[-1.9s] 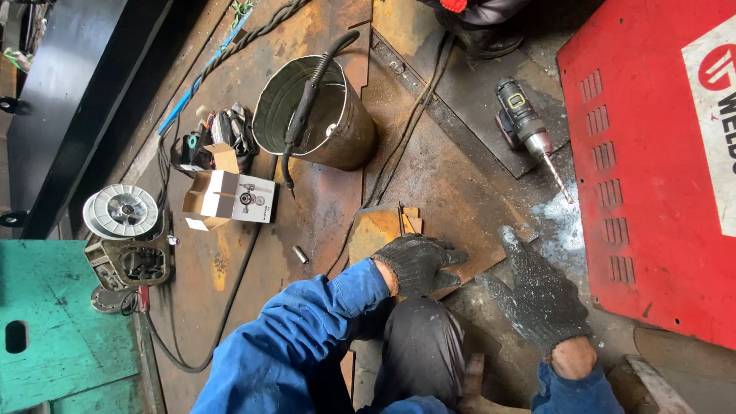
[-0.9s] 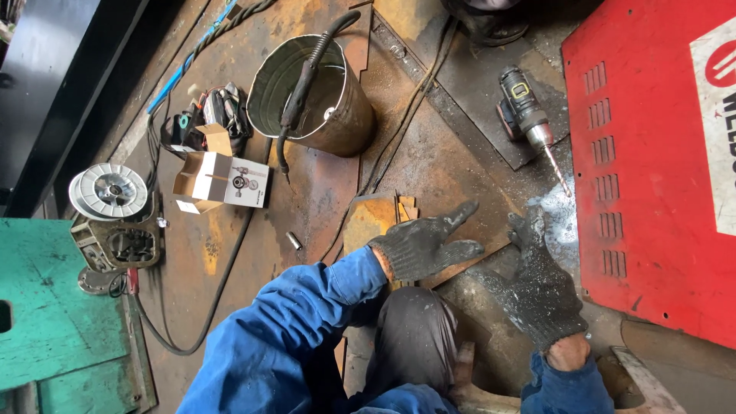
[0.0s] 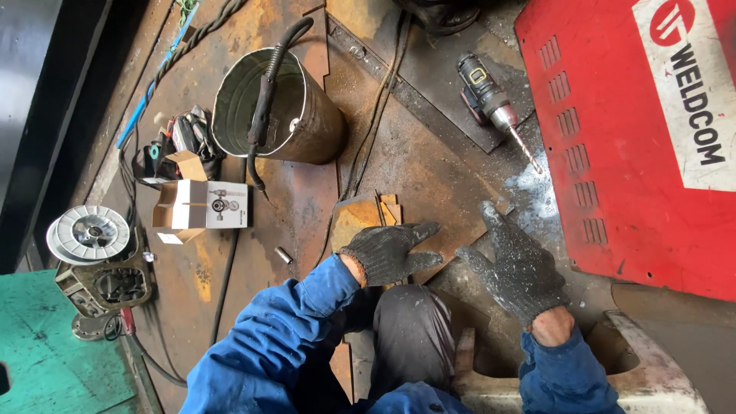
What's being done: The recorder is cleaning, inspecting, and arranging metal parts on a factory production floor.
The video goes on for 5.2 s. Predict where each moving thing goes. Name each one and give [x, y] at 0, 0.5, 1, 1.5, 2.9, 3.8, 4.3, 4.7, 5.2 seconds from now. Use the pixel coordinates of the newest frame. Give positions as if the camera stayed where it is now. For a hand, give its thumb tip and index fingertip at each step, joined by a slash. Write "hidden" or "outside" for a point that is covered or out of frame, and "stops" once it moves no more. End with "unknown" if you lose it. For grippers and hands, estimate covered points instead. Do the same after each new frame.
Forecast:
left hand: [435, 263]/[434, 225] [435, 264]/[433, 226] [434, 260]/[433, 224] [438, 265]/[436, 225] [431, 252]/[428, 216] [432, 256]/[428, 218] [431, 253]/[429, 216] [430, 249]/[428, 215] [427, 251]/[424, 212]
right hand: [463, 257]/[487, 210] [482, 249]/[483, 213] [489, 240]/[486, 211] [465, 256]/[484, 201] [465, 245]/[483, 199] [459, 248]/[477, 203] [458, 248]/[478, 199] [461, 255]/[477, 207] [461, 258]/[480, 204]

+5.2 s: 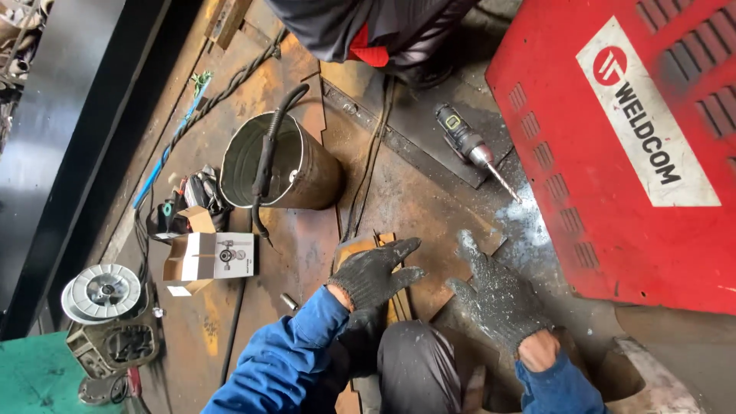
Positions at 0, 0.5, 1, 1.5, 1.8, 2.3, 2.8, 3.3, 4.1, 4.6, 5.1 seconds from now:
left hand: [418, 279]/[414, 242] [416, 281]/[410, 243] [418, 273]/[414, 236] [418, 280]/[414, 245] [400, 268]/[414, 238] [411, 266]/[410, 235] [403, 264]/[411, 243] [404, 260]/[409, 240] [408, 267]/[412, 243] stops
right hand: [452, 284]/[466, 232] [454, 282]/[467, 234] [454, 284]/[467, 236] [444, 290]/[442, 264] [454, 283]/[455, 275] [447, 290]/[451, 279] [455, 277]/[457, 264] [450, 281]/[470, 287] [457, 269]/[469, 268] [471, 271]/[463, 253] [462, 267]/[465, 249]

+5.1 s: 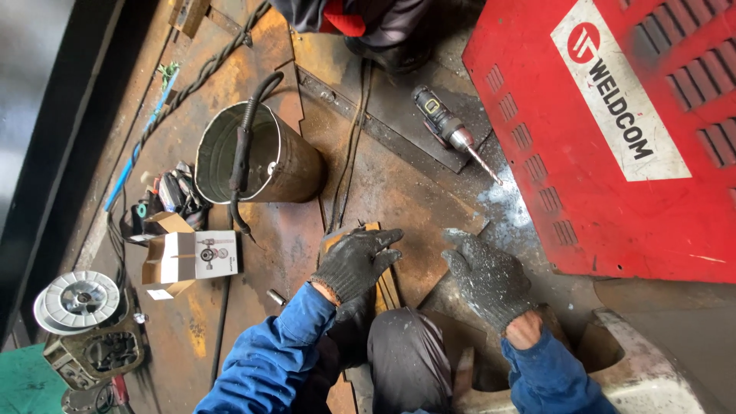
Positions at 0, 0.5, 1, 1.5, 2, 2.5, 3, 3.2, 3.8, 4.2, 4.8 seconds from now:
left hand: [395, 258]/[398, 233] [395, 260]/[399, 235] [399, 265]/[401, 239] [397, 264]/[398, 239] [397, 266]/[399, 240] [399, 272]/[398, 240] stops
right hand: [450, 255]/[452, 238] [448, 256]/[447, 234] [443, 261]/[441, 237] [444, 262]/[441, 238] [445, 264]/[441, 239] [432, 276]/[437, 246] [429, 288]/[448, 220] [430, 284]/[446, 221] [431, 302]/[425, 248] [431, 299]/[436, 234] [434, 295]/[436, 245]

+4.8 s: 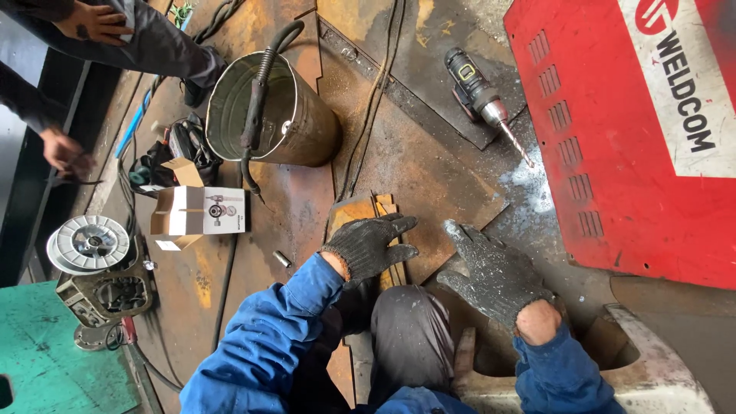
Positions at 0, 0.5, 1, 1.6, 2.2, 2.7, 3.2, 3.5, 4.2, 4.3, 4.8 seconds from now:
left hand: [412, 255]/[412, 220] [413, 254]/[412, 220] [414, 254]/[414, 218] [416, 243]/[410, 234] [416, 251]/[415, 225] [415, 248]/[416, 223] [416, 248]/[415, 225] stops
right hand: [446, 275]/[452, 224] [446, 274]/[450, 222] [449, 268]/[454, 222] [436, 275]/[455, 212] [433, 278]/[453, 211] [433, 271]/[452, 207] [434, 273]/[449, 204] [436, 268]/[445, 217] [434, 269]/[441, 220] [434, 270]/[440, 220] [445, 272]/[448, 227]

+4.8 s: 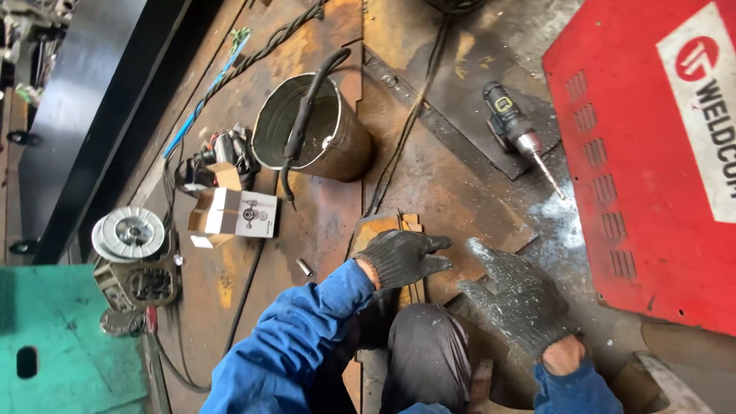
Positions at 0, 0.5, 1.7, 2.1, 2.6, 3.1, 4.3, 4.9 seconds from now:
right hand: [470, 286]/[476, 243] [468, 286]/[491, 228] [468, 285]/[488, 230] stops

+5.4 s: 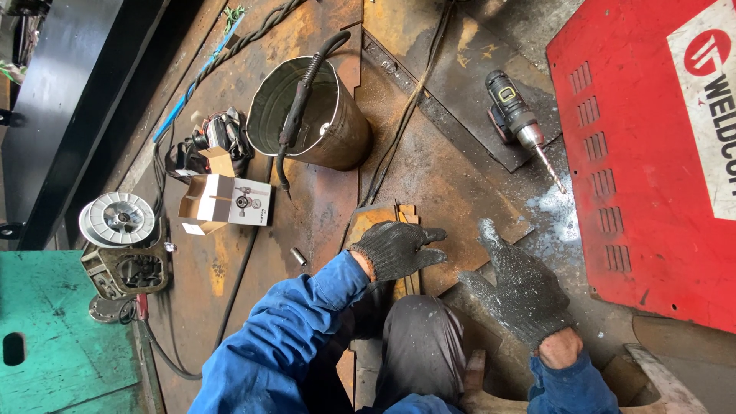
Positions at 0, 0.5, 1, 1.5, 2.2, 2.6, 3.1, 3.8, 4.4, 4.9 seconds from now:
left hand: [442, 261]/[442, 235] [442, 261]/[441, 234] [442, 262]/[441, 236] [445, 277]/[451, 222] [425, 285]/[436, 239] [423, 277]/[439, 237] [432, 274]/[437, 235] stops
right hand: [465, 280]/[485, 224] [466, 279]/[485, 225] [466, 279]/[484, 225] [469, 280]/[471, 238] [474, 276]/[493, 221] [485, 280]/[474, 242] [475, 279]/[477, 258] [489, 274]/[472, 248] [478, 277]/[473, 245] [477, 272]/[480, 256]

